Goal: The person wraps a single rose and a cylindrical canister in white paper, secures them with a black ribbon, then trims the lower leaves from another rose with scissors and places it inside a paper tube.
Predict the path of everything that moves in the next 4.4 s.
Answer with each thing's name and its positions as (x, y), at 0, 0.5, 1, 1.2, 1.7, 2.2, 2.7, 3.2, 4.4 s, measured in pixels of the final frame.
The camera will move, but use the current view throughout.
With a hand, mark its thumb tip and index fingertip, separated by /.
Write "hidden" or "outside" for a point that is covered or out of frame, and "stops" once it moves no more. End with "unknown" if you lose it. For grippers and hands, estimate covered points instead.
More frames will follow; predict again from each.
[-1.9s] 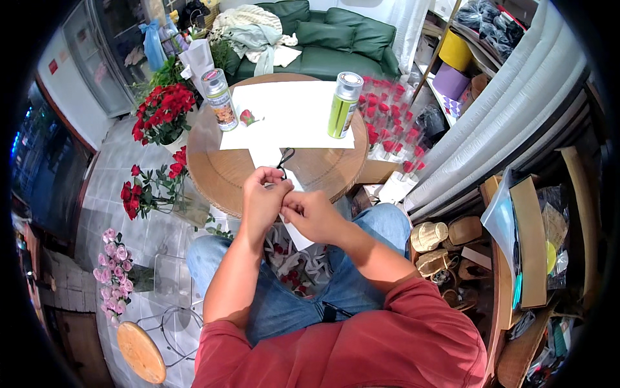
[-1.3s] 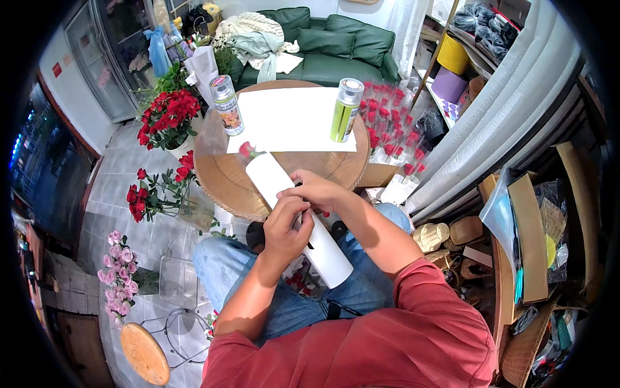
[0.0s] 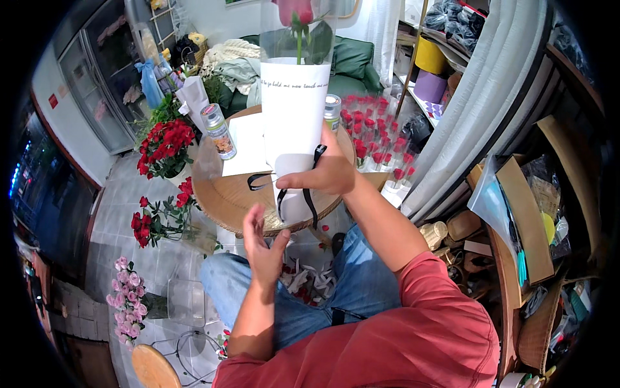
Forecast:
red rose wrapped in white paper and clear film with a black ribbon: (294, 116) (257, 135) (286, 125) (290, 122) (305, 105) (318, 99) (322, 100) (313, 109) (299, 112)
left hand: (286, 229)/(261, 206) (287, 180)/(265, 163) (303, 193)/(282, 171) (300, 202)/(272, 178) (277, 207)/(283, 202) (273, 216)/(283, 208) (274, 216)/(285, 208) (281, 216)/(282, 212) (266, 211)/(270, 205)
right hand: (278, 186)/(287, 112) (275, 170)/(278, 128) (275, 184)/(273, 137) (276, 165)/(278, 128) (285, 150)/(300, 103) (295, 150)/(310, 93) (295, 148)/(311, 98) (289, 164)/(284, 117) (280, 166)/(271, 128)

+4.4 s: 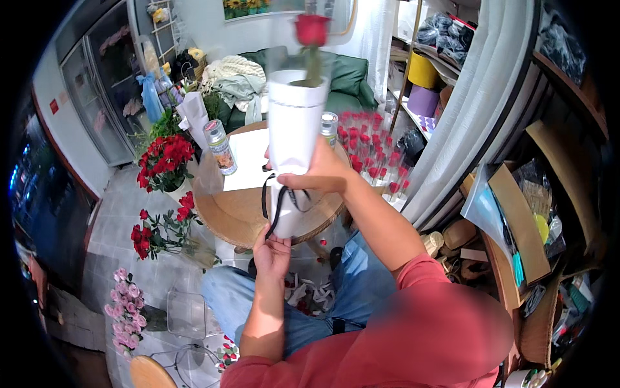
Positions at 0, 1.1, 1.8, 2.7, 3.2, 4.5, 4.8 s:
red rose wrapped in white paper and clear film with a black ribbon: (295, 131) (311, 139) (296, 151) (240, 163) (229, 178) (283, 199) (285, 196)
left hand: (265, 226)/(269, 220) (299, 205)/(279, 185) (296, 208)/(264, 185) (291, 190)/(246, 165) (279, 197)/(231, 164) (202, 99)/(157, 74) (206, 76)/(168, 69)
right hand: (280, 181)/(271, 146) (308, 228)/(285, 156) (309, 200)/(287, 150) (269, 215)/(276, 163) (266, 221)/(276, 172) (304, 268)/(273, 231) (311, 262)/(278, 232)

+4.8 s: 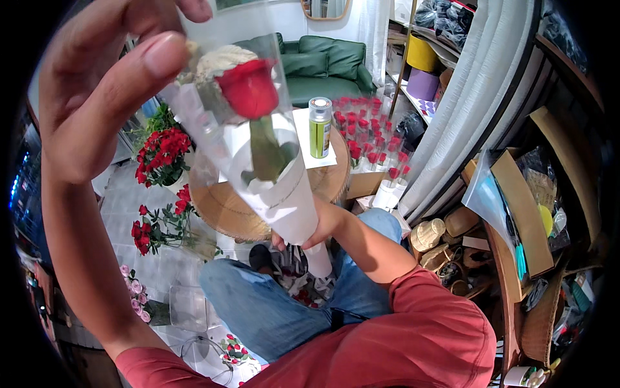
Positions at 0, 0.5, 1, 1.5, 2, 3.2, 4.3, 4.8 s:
red rose wrapped in white paper and clear film with a black ribbon: (276, 184) (254, 136) (255, 121) (251, 129) (264, 134) (406, 130) (376, 183) (370, 191)
left hand: (161, 70)/(131, 67) outside (291, 13)/(265, 17) (280, 54)/(260, 54) (283, 81)/(271, 73) (424, 38)/(420, 37) (386, 161)/(387, 160) (379, 170)/(380, 169)
right hand: (304, 253)/(269, 223) (314, 224)/(265, 189) (254, 186)/(254, 159) (252, 177)/(252, 158) (252, 174)/(252, 152) (388, 287)/(394, 281) (346, 235)/(355, 223) (345, 237)/(353, 223)

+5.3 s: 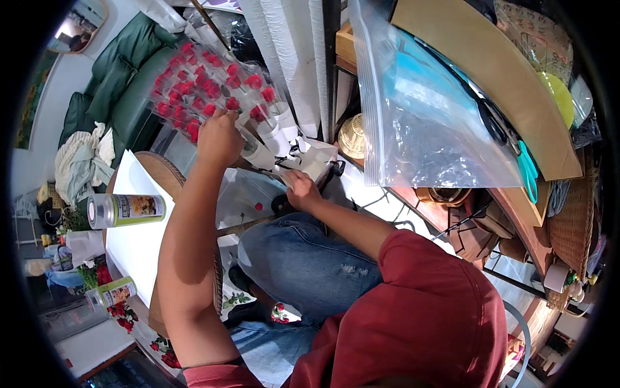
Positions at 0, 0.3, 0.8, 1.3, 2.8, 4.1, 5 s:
green spray can with a pink-labelled cap: (111, 301) (111, 301) (111, 301) (111, 301) (150, 334) (155, 385) outside
green spray can with a clear cap: (127, 210) (127, 210) (127, 210) (127, 210) (128, 283) (130, 363) (132, 367)
white wrapping paper sheet: (136, 236) (136, 236) (136, 236) (136, 236) (136, 236) (139, 239) (162, 251)
left hand: (230, 132)/(234, 117) (118, 344)/(130, 333) unknown
right hand: (290, 190)/(286, 173) (299, 195)/(299, 181) (276, 240)/(268, 226) (210, 257)/(196, 246) (136, 284)/(129, 257) (168, 269)/(159, 255) (197, 275)/(180, 273)

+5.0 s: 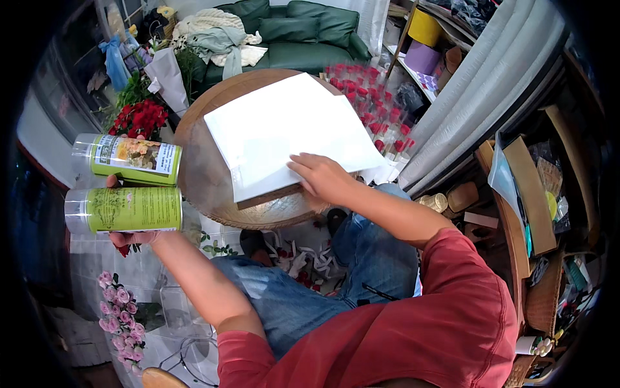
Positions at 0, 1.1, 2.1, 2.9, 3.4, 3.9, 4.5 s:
green spray can with a pink-labelled cap: (126, 210) (114, 225) (194, 184) (252, 178) (268, 176) stops
green spray can with a clear cap: (129, 159) (114, 173) (207, 126) (317, 162) (321, 173) (312, 180) (308, 184)
white wrapping paper sheet: (295, 141) (275, 103) (288, 162) (292, 156) (305, 146) (289, 152) (307, 149)
stack of white paper sheets: (281, 126) (269, 100) (328, 95) stops
left hand: (110, 245)/(109, 180) (109, 260)/(94, 193) (167, 216)/(180, 136) (236, 205)/(233, 170) (270, 128)/(271, 120) (305, 105)/(302, 105) (328, 111)/(324, 108)
right hand: (302, 182)/(293, 166) (276, 113)/(273, 113) (249, 214)/(246, 186) (329, 174)/(308, 151) (255, 202)/(256, 177) (259, 192)/(253, 181) (254, 195)/(248, 185)

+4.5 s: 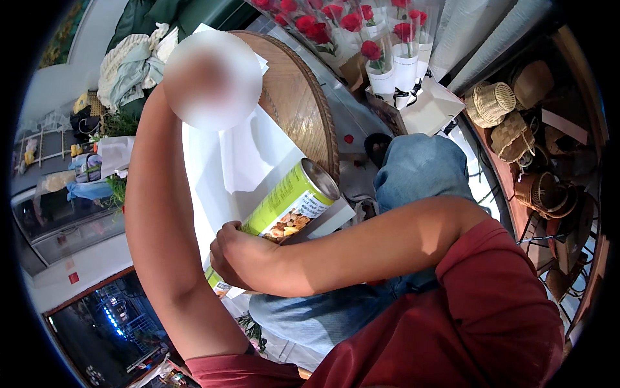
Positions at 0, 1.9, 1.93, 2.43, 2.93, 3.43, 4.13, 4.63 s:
green spray can with a clear cap: (286, 207) (273, 208) stops
left hand: (239, 85)/(231, 86) (217, 93)/(218, 95) (217, 93)/(218, 94) (222, 89)/(220, 90) (227, 87)/(223, 87) (228, 85)/(221, 89) (219, 90)/(218, 93) (223, 91)/(215, 98)

